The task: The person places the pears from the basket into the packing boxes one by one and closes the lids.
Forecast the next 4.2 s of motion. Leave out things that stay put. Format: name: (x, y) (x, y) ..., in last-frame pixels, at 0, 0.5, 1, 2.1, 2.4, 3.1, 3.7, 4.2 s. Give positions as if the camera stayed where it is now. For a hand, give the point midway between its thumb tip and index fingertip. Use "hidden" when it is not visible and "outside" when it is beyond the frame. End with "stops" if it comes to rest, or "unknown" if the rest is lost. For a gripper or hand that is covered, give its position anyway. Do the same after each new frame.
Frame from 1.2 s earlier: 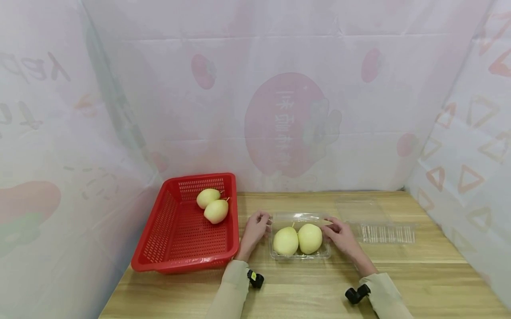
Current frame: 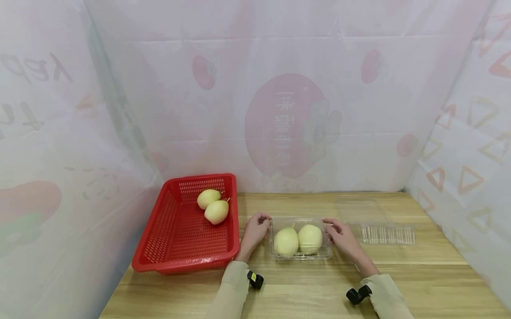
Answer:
left hand: (263, 219) (263, 220) (266, 220) (266, 230) (267, 233) (267, 238) stops
right hand: (316, 223) (316, 224) (316, 224) (316, 229) (317, 231) (319, 236) stops

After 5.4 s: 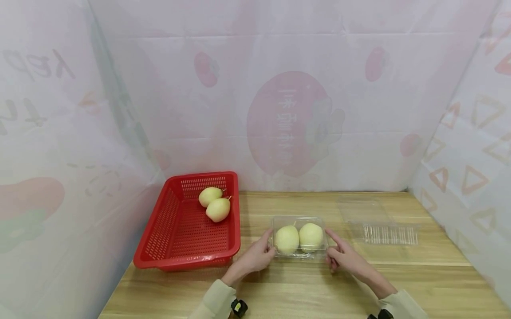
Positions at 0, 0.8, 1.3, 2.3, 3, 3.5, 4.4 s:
clear plastic clamshell box with two pears: (299, 237) (299, 235) (298, 230) (296, 215) (295, 203) stops
left hand: (267, 236) (268, 233) (266, 228) (267, 211) (266, 201) (266, 201) (277, 210)
right hand: (319, 239) (319, 237) (316, 232) (313, 217) (311, 204) (310, 202) (309, 211)

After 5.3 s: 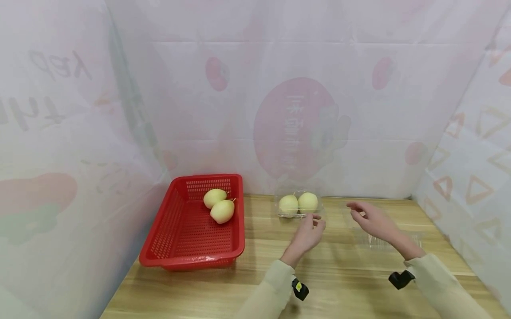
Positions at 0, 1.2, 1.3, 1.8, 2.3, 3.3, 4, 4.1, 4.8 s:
clear plastic clamshell box: (383, 230) (383, 230) (383, 230) (383, 230) (378, 234) (372, 243) (367, 244) (366, 244) (359, 244)
left hand: (316, 218) (349, 227) (351, 228) (356, 230) (349, 232) (343, 242) (336, 245) (334, 244) (325, 245)
right hand: (341, 207) (383, 212) (385, 213) (390, 219) (383, 228) (381, 236) (375, 237) (374, 238) (368, 239)

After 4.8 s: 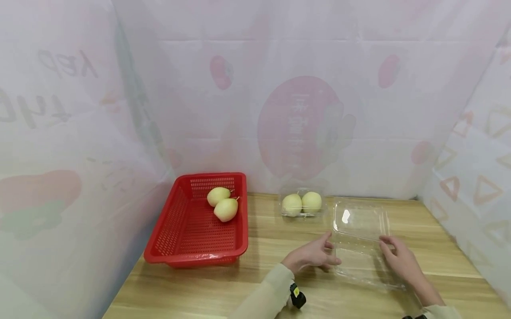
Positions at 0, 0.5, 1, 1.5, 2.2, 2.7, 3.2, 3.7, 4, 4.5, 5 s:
clear plastic clamshell box: (363, 245) (360, 244) (355, 243) (346, 244) (328, 248) (320, 249) (311, 251) stops
left hand: (328, 245) (326, 246) (321, 248) (312, 250) (298, 251) (289, 252) (282, 253) (281, 253) (281, 251) (280, 238) (262, 211)
right hand: (372, 239) (368, 238) (363, 238) (354, 238) (340, 238) (336, 236) (328, 237) stops

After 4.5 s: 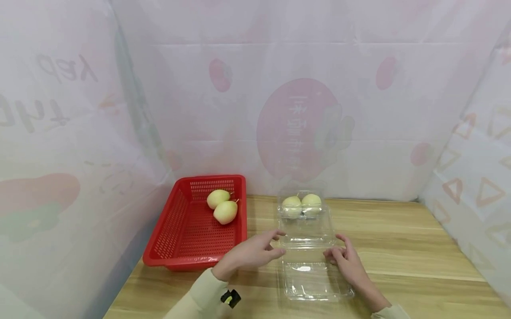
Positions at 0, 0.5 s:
left hand: (279, 241) (261, 214)

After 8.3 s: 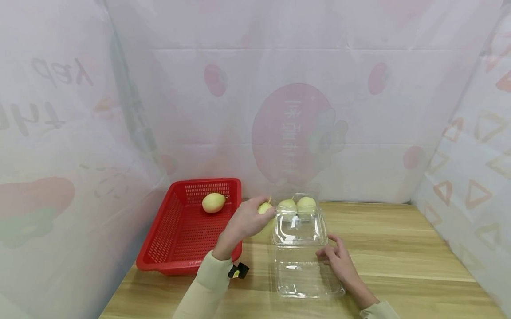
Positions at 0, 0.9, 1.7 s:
yellow pear: (263, 217) (286, 241) (303, 258)
left hand: (266, 211) (289, 229) (305, 247)

